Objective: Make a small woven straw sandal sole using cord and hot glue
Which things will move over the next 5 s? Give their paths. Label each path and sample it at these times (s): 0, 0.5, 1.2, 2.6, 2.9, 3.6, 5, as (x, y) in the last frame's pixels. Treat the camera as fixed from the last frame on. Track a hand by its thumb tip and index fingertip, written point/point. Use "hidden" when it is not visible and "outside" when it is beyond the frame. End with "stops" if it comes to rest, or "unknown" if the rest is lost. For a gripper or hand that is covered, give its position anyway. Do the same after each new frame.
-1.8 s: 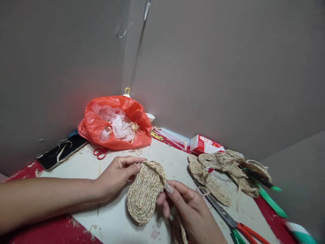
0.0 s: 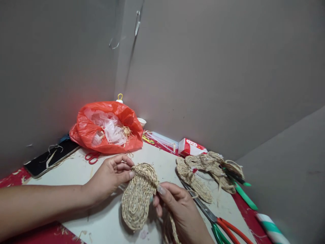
woven straw sole: (139, 196) (135, 203) (134, 207) (124, 178) (124, 181) (130, 170) (127, 165)
braided straw cord: (158, 186) (161, 193) (162, 207) (151, 220) (154, 223) (154, 222) (171, 180)
straw sandal with red bead: (194, 180) (194, 180) (194, 180) (194, 180) (189, 182) (174, 188) (136, 204)
left hand: (139, 174)/(133, 168) (139, 177)/(135, 170) (141, 182)/(137, 177) (133, 166)/(128, 159) (134, 167)/(130, 162) (138, 176)/(139, 158) (142, 187)/(149, 179)
right hand: (156, 186)/(154, 202) (159, 192)/(156, 201) (156, 206)/(153, 199) (190, 166)/(185, 162) unknown

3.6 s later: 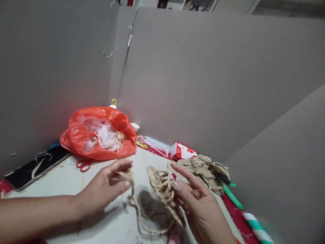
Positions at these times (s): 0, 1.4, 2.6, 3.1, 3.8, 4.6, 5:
woven straw sole: (123, 177) (120, 171) (120, 171) (120, 171) (117, 183) (123, 184) (129, 204)
braided straw cord: (147, 230) outside stops
straw sandal with red bead: (165, 193) (128, 213) (129, 197) (128, 198) (157, 182) (169, 173) (173, 174)
left hand: (131, 183)/(132, 164) (134, 194)/(141, 186) (139, 222)/(138, 177) (138, 227)/(137, 178) (126, 171)/(128, 163) (127, 181)/(130, 168) (136, 200)/(137, 185)
right hand: (172, 180)/(171, 166) (149, 210)/(139, 198) (146, 208)/(138, 205) (139, 210)/(143, 211) (175, 188)/(179, 187) (176, 181)/(173, 171) (157, 199)/(151, 191)

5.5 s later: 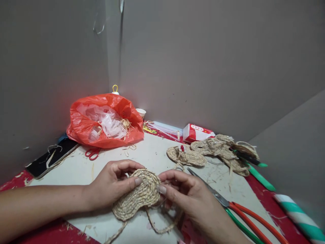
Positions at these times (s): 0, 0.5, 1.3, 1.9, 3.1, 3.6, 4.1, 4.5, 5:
woven straw sole: (137, 194) (140, 188) (145, 178) (145, 182) (144, 179) (125, 182) (132, 193) (137, 200) (138, 198)
left hand: (143, 181)/(144, 173) (138, 177)/(142, 167) (138, 166)/(140, 175) (140, 169)/(138, 179) (147, 189)/(145, 157) (124, 163)/(151, 174) (127, 173)/(156, 201) (135, 186)/(160, 198) (136, 183)/(161, 195)
right hand: (156, 187)/(156, 182) (150, 185)/(152, 207) (157, 176)/(157, 192) (156, 177)/(157, 192) (151, 182)/(154, 197) (165, 172)/(157, 175) (156, 185)/(149, 183) (155, 193)/(152, 199) (180, 166)/(169, 157)

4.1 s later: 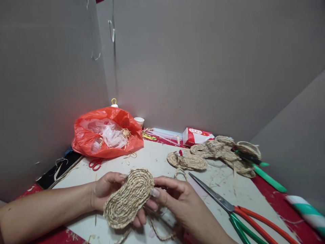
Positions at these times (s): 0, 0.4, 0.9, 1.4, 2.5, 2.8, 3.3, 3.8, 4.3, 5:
woven straw sole: (129, 198) (134, 204) (136, 202) (133, 198) (128, 192) (122, 175) (131, 175) (131, 173) (129, 172) (128, 183)
straw sandal with red bead: (187, 161) (187, 161) (187, 161) (187, 161) (178, 162) (174, 154) (172, 155) (171, 157) (172, 157) (165, 159)
left hand: (125, 179)/(154, 206) (132, 191)/(156, 202) (133, 188)/(157, 199) (134, 181)/(153, 195) (130, 176)/(147, 187) (120, 158)/(139, 163) (133, 192)/(135, 152) (134, 189)/(133, 150) (135, 189)/(130, 147) (133, 173)/(143, 175)
right hand: (150, 189)/(145, 188) (149, 196)/(149, 203) (173, 171)/(165, 163) (199, 160)/(200, 156) (206, 175)/(208, 171) (183, 163)/(190, 164) (187, 173)/(187, 160) (190, 169)/(190, 162) (187, 168)/(187, 166) (156, 181)/(154, 182)

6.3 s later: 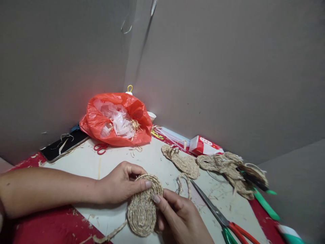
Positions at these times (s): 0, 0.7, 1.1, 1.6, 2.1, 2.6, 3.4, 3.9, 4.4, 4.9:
woven straw sole: (144, 205) (144, 211) (143, 213) (164, 186) (153, 187) (155, 185) (149, 179) (153, 181) (148, 152) (149, 151)
braided straw cord: (114, 232) (114, 232) (114, 232) (114, 232) (114, 232) (114, 232) (114, 232) (114, 232) (144, 207) (154, 189)
left hand: (154, 184)/(152, 193) (154, 183)/(151, 193) (156, 186)/(150, 196) (158, 189)/(162, 180) (151, 173)/(155, 183) (150, 169)/(153, 179) (152, 171)/(157, 175) (155, 177)/(160, 186) (146, 154)/(146, 156) (143, 153)/(148, 153)
right hand: (152, 192)/(158, 218) (152, 195)/(158, 224) (150, 198)/(157, 221) (167, 189)/(165, 189) (169, 179)/(164, 178) (168, 181)/(167, 190) (167, 189)/(162, 180) (166, 181)/(163, 189) (164, 182)/(159, 184) (157, 193)/(154, 198)

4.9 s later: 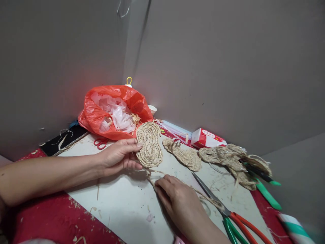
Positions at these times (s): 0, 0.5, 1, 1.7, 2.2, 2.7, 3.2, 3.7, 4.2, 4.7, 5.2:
woven straw sole: (149, 144) (148, 170) (137, 199) (137, 199) (137, 199) (137, 199) (137, 199) (137, 199) (137, 199) (145, 200) (142, 191)
braided straw cord: (155, 182) (189, 165) (186, 159) (172, 162) (183, 159) (180, 159) (184, 166) (183, 160) (192, 167) (199, 170) (208, 168)
left hand: (143, 147)/(148, 146) (149, 169)/(144, 170) (138, 160)/(125, 167) (165, 134)/(165, 130) (163, 162)/(162, 157) (156, 164)/(153, 165) (154, 152)/(153, 157) (159, 164)/(158, 158) (136, 177)/(131, 178) (149, 179)/(144, 176) (152, 169)/(148, 172)
right hand: (158, 185)/(155, 191) (196, 171)/(197, 173) (204, 170)/(201, 173) (185, 175)/(180, 179) (194, 171)/(189, 172) (207, 165)/(205, 165) unknown

